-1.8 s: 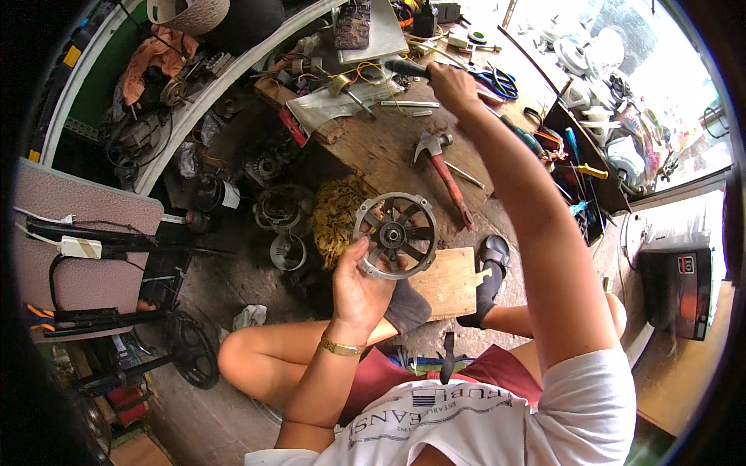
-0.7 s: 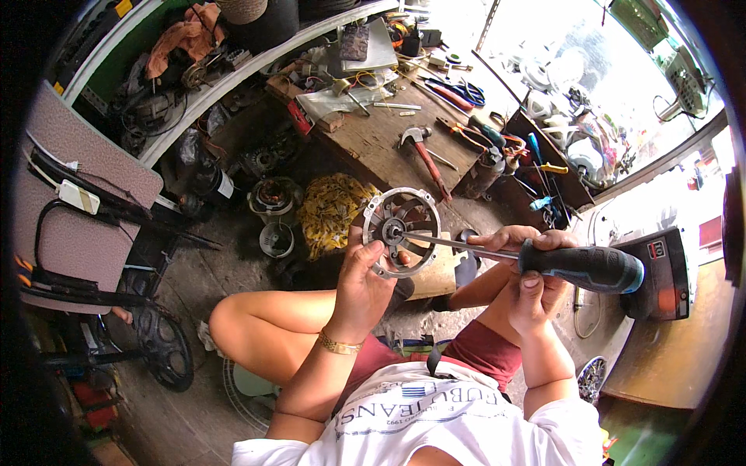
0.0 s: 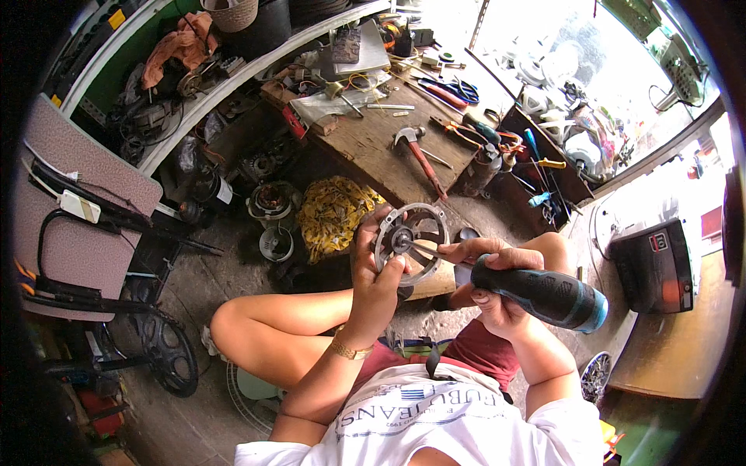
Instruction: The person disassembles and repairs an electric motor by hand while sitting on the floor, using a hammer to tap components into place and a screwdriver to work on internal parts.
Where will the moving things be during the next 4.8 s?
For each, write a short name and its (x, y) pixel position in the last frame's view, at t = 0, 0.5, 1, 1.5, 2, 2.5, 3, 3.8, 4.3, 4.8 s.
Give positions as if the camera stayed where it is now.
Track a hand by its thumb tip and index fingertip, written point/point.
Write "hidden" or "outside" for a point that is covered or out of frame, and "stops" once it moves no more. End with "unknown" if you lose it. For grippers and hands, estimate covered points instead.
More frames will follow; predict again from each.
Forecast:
round spoked metal motor end cover: (410, 243) (409, 246) (376, 231) (405, 243) (418, 244) (424, 253) (426, 257) (432, 243) (402, 244) (407, 236)
large black and blue screwdriver: (501, 280) (502, 277) (559, 302) (458, 228) (461, 223) (461, 227) (465, 231) (469, 221) (450, 234) (452, 229)
left hand: (401, 259)/(390, 216) (396, 263)/(389, 217) (368, 245)/(359, 215) (391, 246)/(389, 215) (403, 252)/(396, 222) (410, 254)/(403, 220) (422, 250)/(411, 224) (409, 241)/(402, 212) (397, 243)/(394, 219) (401, 238)/(389, 212)
right hand: (467, 300)/(487, 259) (463, 290)/(484, 258) (546, 323)/(566, 277) (447, 239)/(434, 219) (460, 229)/(439, 223) (460, 238)/(439, 232) (458, 241)/(442, 234) (464, 226)/(447, 226) (427, 255)/(442, 226) (428, 227)/(436, 217)

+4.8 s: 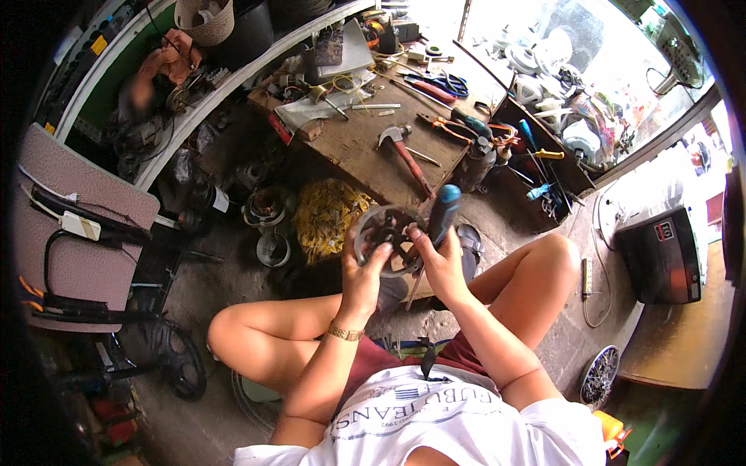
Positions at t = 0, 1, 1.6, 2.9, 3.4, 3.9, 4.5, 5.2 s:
round spoked metal motor end cover: (389, 240) (393, 232) (394, 235) (461, 106) (462, 92) (468, 91) stops
large black and blue screwdriver: (437, 231) (403, 115) stops
fan motor housing with copper stator: (267, 207) (267, 207) (267, 207) (267, 207) (267, 207) (267, 207) (267, 206) (234, 198)
small round gray cup-shaped cover: (273, 249) (273, 249) (273, 249) (273, 249) (273, 249) (273, 249) (273, 249) (239, 261)
left hand: (385, 242)/(372, 216) (398, 235)/(384, 207) (397, 238)/(383, 213) (205, 186)/(211, 191) (360, 244)/(339, 228) (344, 234)/(331, 236) (272, 220)/(276, 220) (223, 231)/(232, 223)
right hand: (412, 230)/(422, 218) (394, 230)/(397, 205) (394, 237)/(399, 211) (469, 107)/(476, 109) (470, 104)/(470, 99) (477, 183)/(472, 174) (477, 194)/(471, 185) (473, 201)/(467, 190)

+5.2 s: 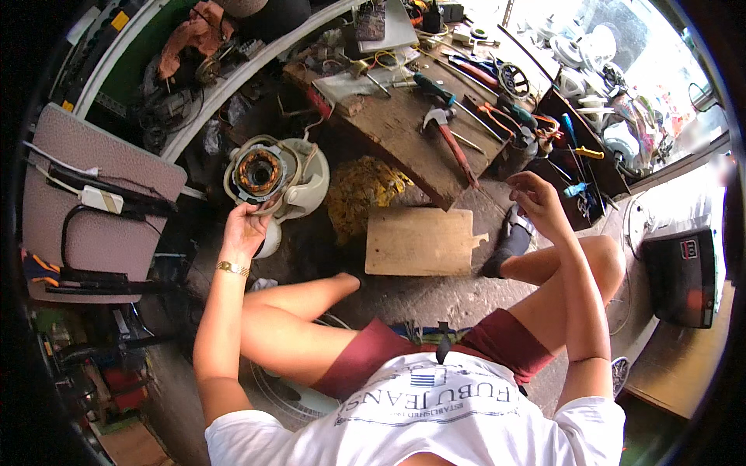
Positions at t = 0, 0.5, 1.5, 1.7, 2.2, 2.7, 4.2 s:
fan motor housing with copper stator: (266, 175) (399, 257) (418, 237) (418, 237) (424, 227) (413, 223) (426, 230)
black oil bottle with blue label: (431, 19) (431, 19) (431, 19) (431, 19) (431, 19) (431, 19) (478, 227)
small round gray cup-shaped cover: (268, 239) (367, 302) (363, 275) stops
left hand: (253, 207)/(262, 199) (369, 277)/(380, 257) (405, 238)/(400, 226) (403, 237)/(408, 232) (399, 221)/(420, 226) (396, 238)/(414, 240) (393, 221)/(415, 220)
right hand: (515, 195)/(509, 183) (479, 245)/(476, 233) (447, 259)/(448, 243) (451, 262)/(450, 247) (329, 310)/(344, 291) (399, 42)/(400, 31) (482, 229)/(497, 219)

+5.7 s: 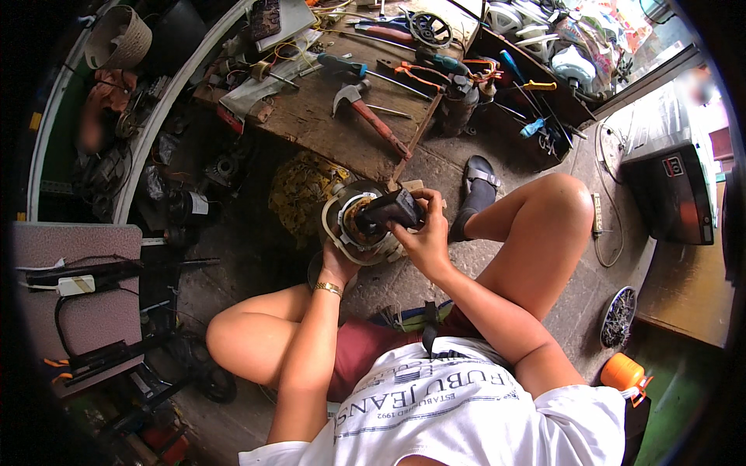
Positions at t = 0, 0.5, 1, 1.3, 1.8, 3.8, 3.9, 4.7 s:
black oil bottle with blue label: (393, 211) (389, 213) (389, 213) (391, 214) (431, 183) (388, 115) (388, 114) (394, 111)
motor rotor with steel shaft: (261, 70) (261, 70) (261, 70) (261, 70) (261, 70) (284, 184) (282, 183) (290, 181)
left hand: (337, 222)/(361, 209) (341, 223)/(363, 211) (342, 224)/(363, 208) (338, 221)/(362, 209) (342, 220)/(367, 209) (303, 193)/(270, 164) (303, 193)/(272, 160) (264, 161)/(283, 141)
right hand: (394, 221)/(416, 195) (391, 224)/(412, 196) (391, 225)/(411, 198) (394, 224)/(415, 197) (441, 178)/(442, 178) (397, 117)/(410, 99) (397, 118)/(407, 101) (410, 113)/(409, 101)

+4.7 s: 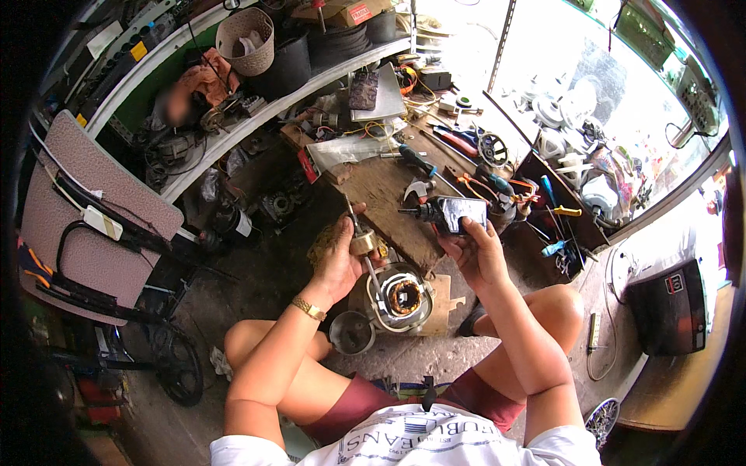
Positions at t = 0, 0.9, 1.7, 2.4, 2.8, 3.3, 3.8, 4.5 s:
black oil bottle with blue label: (456, 216) (457, 217) (447, 216) (446, 210) (443, 214) (440, 221) stops
motor rotor with steel shaft: (362, 243) (361, 247) (377, 256) (377, 259) (369, 252) (357, 244) (353, 234) (346, 213)
left hand: (348, 220)/(364, 210) (346, 216)/(368, 215) (379, 256)/(381, 235) (388, 265)/(382, 238) (383, 264)/(372, 233) (367, 257)/(357, 214) (357, 246)/(351, 210) (346, 215)/(337, 205)
right hand: (467, 220)/(467, 210) (466, 221)/(469, 213) (452, 219)/(468, 204) (448, 217)/(465, 199) (447, 218)/(466, 204) (443, 223)/(461, 209) (445, 221)/(466, 202) (440, 226)/(446, 210)

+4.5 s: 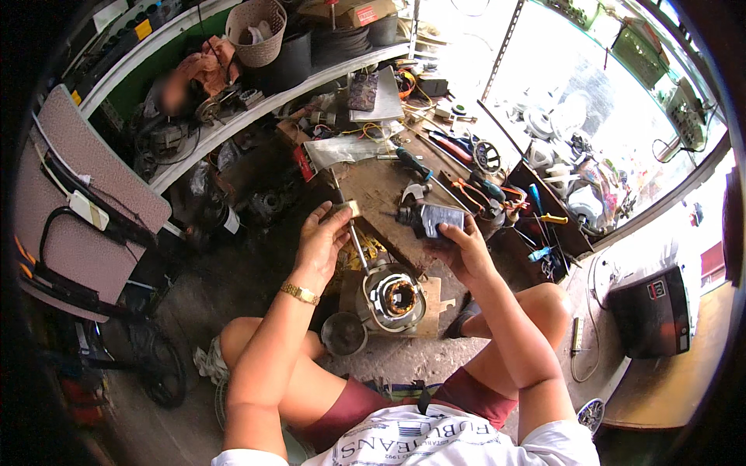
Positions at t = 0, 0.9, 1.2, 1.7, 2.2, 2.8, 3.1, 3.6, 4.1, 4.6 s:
black oil bottle with blue label: (439, 221) (411, 241) (412, 229) (417, 242) (516, 174) (508, 172) (516, 173) (508, 172) (513, 178) (510, 170)
motor rotor with steel shaft: (346, 211) (344, 213) (345, 209) (329, 202) (309, 204) (312, 204) (321, 201) (314, 203) stops
left hand: (347, 213)/(335, 203) (348, 211)/(335, 204) (342, 207)/(339, 203) (323, 202)/(325, 195) (299, 203)/(305, 200) (304, 203)/(308, 201) stops
right hand: (440, 227)/(444, 212) (414, 244)/(422, 208) (415, 235)/(422, 204) (434, 234)/(433, 214) (515, 173)/(533, 173) (508, 171)/(524, 168) (513, 172)/(530, 169) (508, 172)/(525, 168) (512, 178)/(528, 176) (509, 169)/(527, 168)

